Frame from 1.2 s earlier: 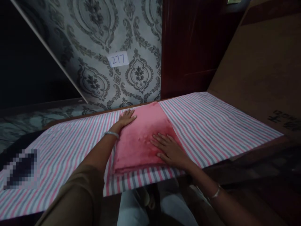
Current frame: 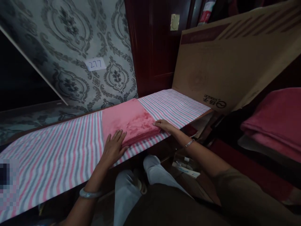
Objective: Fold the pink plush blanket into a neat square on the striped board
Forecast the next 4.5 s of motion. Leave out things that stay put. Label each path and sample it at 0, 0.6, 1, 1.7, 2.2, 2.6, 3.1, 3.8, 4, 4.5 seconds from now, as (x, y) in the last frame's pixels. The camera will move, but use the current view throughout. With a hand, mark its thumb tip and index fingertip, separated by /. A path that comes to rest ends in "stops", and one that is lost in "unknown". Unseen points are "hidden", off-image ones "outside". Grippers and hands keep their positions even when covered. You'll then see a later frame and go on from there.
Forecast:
left hand: (125, 145)/(126, 133) (119, 149)/(115, 136) (114, 151)/(108, 141) (104, 150)/(102, 144) (112, 141)/(102, 139) (113, 143)/(101, 140) (143, 138)/(140, 125) (148, 125)/(148, 119) (139, 123)/(141, 116) (117, 135)/(112, 125)
right hand: (152, 124)/(155, 126) (159, 134)/(154, 129) (156, 135)/(154, 128) (160, 130)/(156, 124) (151, 126)/(151, 125) (152, 128)/(152, 123) (151, 122)/(150, 121) (155, 118)/(152, 118) (151, 123)/(152, 114) (146, 125)/(148, 110)

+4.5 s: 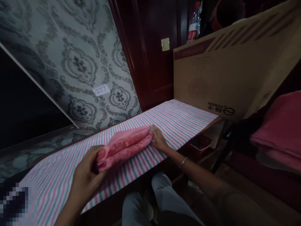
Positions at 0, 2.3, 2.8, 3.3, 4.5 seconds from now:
pink plush blanket: (126, 145) (124, 157) (123, 159) (121, 156) (118, 157)
left hand: (112, 163)/(109, 152) (101, 144)/(99, 149) (100, 144)/(97, 148) (95, 160)/(98, 160) (93, 157)/(83, 155)
right hand: (149, 142)/(150, 126) (137, 128)/(139, 127) unknown

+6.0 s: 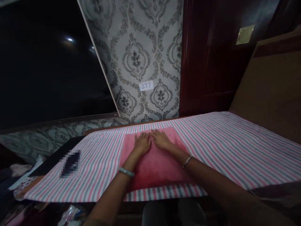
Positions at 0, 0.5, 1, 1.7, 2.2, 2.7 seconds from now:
pink plush blanket: (153, 156) (153, 156) (153, 156) (154, 159) (153, 157) (150, 131)
left hand: (149, 140)/(148, 134) (150, 146)/(149, 139) (140, 139)/(136, 135) (130, 138)/(126, 142) (126, 134)/(126, 135) unknown
right hand: (155, 140)/(150, 134) (154, 144)/(150, 138) (162, 137)/(163, 132) (174, 132)/(175, 131) (173, 128)/(172, 128) (189, 128)/(190, 123)

